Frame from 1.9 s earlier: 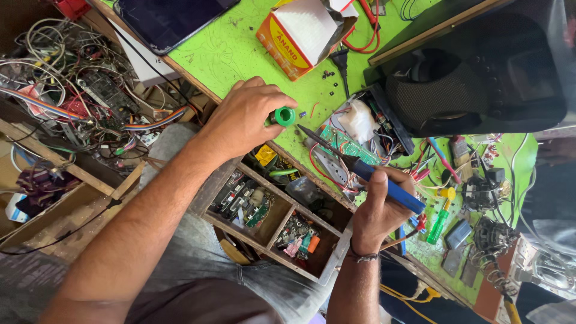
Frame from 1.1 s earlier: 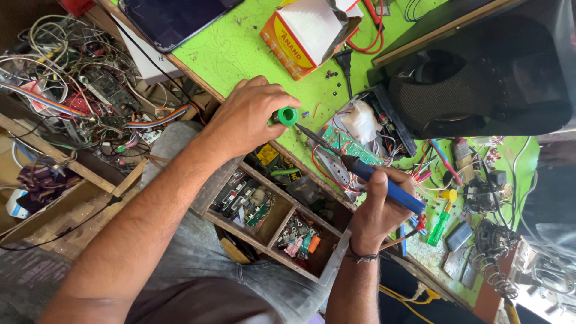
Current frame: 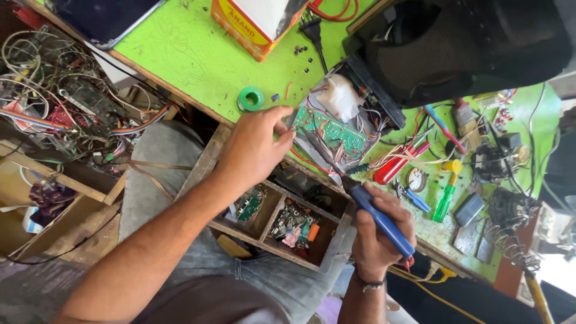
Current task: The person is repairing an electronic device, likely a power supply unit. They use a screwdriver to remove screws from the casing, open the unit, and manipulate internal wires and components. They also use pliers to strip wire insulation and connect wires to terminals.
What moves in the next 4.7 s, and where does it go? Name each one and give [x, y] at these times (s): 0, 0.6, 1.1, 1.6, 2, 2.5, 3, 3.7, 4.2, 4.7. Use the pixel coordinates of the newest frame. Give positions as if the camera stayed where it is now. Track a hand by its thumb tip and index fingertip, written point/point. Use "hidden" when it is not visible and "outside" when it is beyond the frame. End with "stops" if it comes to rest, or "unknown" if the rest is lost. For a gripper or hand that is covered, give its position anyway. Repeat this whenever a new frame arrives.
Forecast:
blue soldering iron: [362, 196] [356, 192] [338, 201] [337, 201] [335, 202] [337, 202] [338, 201] [341, 203] [340, 201] [335, 202]
left hand: [292, 134]/[291, 111] [289, 134]/[286, 126] [288, 131]/[284, 127] [287, 131]/[284, 128] [289, 129]/[286, 127] [289, 130]/[285, 129] [288, 130]/[286, 130] [289, 129]/[286, 130] [288, 130]/[286, 125] [288, 130]/[288, 123]
right hand: [362, 211]/[378, 201] [356, 203]/[370, 196] [341, 210]/[351, 206] [338, 211]/[351, 206] [331, 212]/[346, 208] [333, 212]/[348, 206] [334, 212]/[350, 205] [339, 214]/[354, 208] [336, 212]/[351, 205] [331, 213]/[346, 207]

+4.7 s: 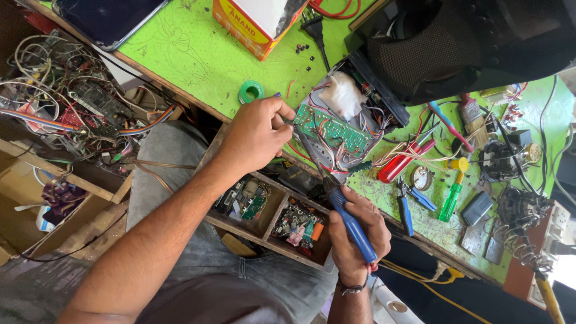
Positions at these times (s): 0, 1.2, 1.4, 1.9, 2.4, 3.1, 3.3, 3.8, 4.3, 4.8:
blue soldering iron: [338, 201] [376, 213] [390, 212] [398, 211] [398, 217] outside outside [543, 299] stops
left hand: [290, 129]/[290, 122] [291, 130]/[291, 122] [291, 131]/[291, 124] [291, 140]/[290, 132] [293, 145]/[289, 134] [246, 120]/[237, 119] [229, 143]/[223, 139] [232, 172]/[226, 156] [289, 122]/[324, 100] [355, 107]/[352, 99]
right hand: [334, 212]/[349, 205] [378, 233]/[395, 223] [393, 238]/[409, 228] [428, 229]/[435, 231] [430, 225]/[435, 234] outside outside [494, 279]/[493, 274] [306, 159]/[331, 143] [358, 122]/[357, 107]

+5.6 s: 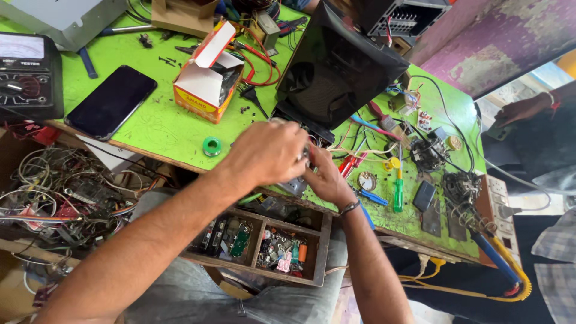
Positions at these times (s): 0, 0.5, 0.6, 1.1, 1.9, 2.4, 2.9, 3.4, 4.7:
green circuit board: [304, 155] [286, 149] [295, 153] [287, 157] [282, 166] [283, 170] [288, 175] [287, 174] hidden
grey metal device chassis with black front panel: [295, 167] [295, 167] [295, 167] [295, 167] [295, 167] [295, 167] [295, 167] [295, 167] [242, 186]
left hand: [298, 157]/[292, 142] [270, 149]/[282, 133] [283, 159]/[297, 151] [282, 142]/[289, 140] [271, 171]/[279, 152] [269, 177]/[270, 150] [272, 183]/[270, 178] [278, 183]/[278, 173] [221, 194]/[225, 175]
right hand: [295, 165]/[297, 144] [292, 175]/[303, 148] [300, 177]/[307, 138] [303, 164]/[307, 155] [310, 176]/[313, 171] [302, 183]/[307, 180] [294, 191]/[304, 180] [290, 202]/[301, 195] [323, 182]/[311, 169]

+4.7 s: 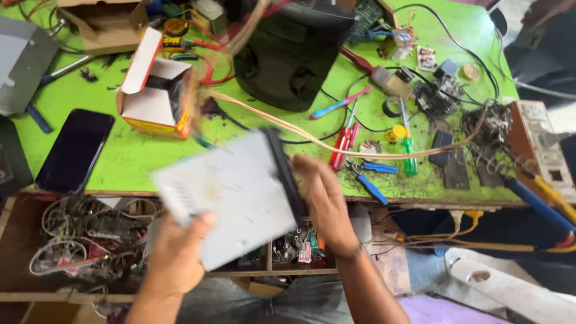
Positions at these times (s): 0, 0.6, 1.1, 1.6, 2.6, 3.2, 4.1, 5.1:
green circuit board: hidden hidden hidden hidden hidden hidden [300, 261] [302, 276]
grey metal device chassis with black front panel: [232, 196] [292, 201] [294, 207] [292, 210] [289, 212] [292, 208] [307, 222] [322, 223]
left hand: [209, 214]/[212, 190] [259, 226]/[244, 188] [257, 235]/[245, 223] [255, 238]/[247, 222] [251, 230]/[246, 221] [252, 225]/[249, 207] [303, 280]/[295, 269] [309, 301]/[310, 299]
right hand: [315, 170]/[302, 157] [324, 190]/[327, 166] [328, 196]/[331, 167] [326, 198]/[331, 168] [323, 200]/[330, 171] [324, 201]/[330, 173] [348, 229]/[335, 196] [355, 249]/[337, 218]

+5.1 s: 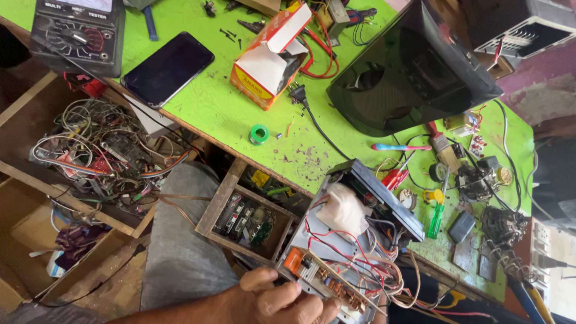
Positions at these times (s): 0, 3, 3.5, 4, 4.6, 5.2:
grey metal device chassis with black front panel: [351, 243] hidden hidden [237, 142] [274, 170] [316, 178]
small dark rectangular case: [462, 227] [454, 217] [444, 190] stops
right hand: [366, 279]/[358, 244] [431, 221]/[443, 226] [431, 201]/[435, 202] [461, 198]/[455, 200] [465, 200]/[459, 202] [485, 193]/[487, 192]

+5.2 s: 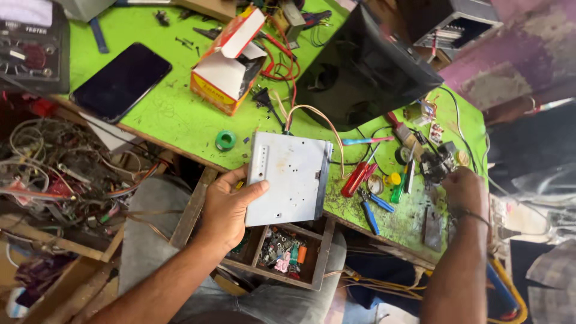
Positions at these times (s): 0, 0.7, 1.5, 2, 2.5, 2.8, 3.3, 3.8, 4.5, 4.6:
grey metal device chassis with black front panel: [288, 178] [298, 178] [300, 175] [293, 165] [287, 152] [287, 148] [289, 142] stops
red-handled screwdriver: [356, 176] [356, 176] [356, 176] [356, 176] [357, 169] [390, 184] [339, 242] [300, 231] [298, 226] [300, 225]
left hand: [264, 185]/[261, 169] [281, 193]/[277, 176] [280, 191]/[276, 174] [271, 180]/[262, 168] [269, 177]/[259, 167] [272, 170]/[259, 157] [271, 171]/[257, 157] [274, 174]/[258, 157] stops
right hand: [446, 176]/[448, 175] [282, 188]/[280, 183] [290, 203]/[274, 185] [323, 188]/[322, 177] [349, 174]/[370, 170] [396, 199]/[393, 195] [345, 242]/[349, 232] [294, 242]/[304, 224] [291, 236]/[305, 213] [296, 235]/[310, 212]

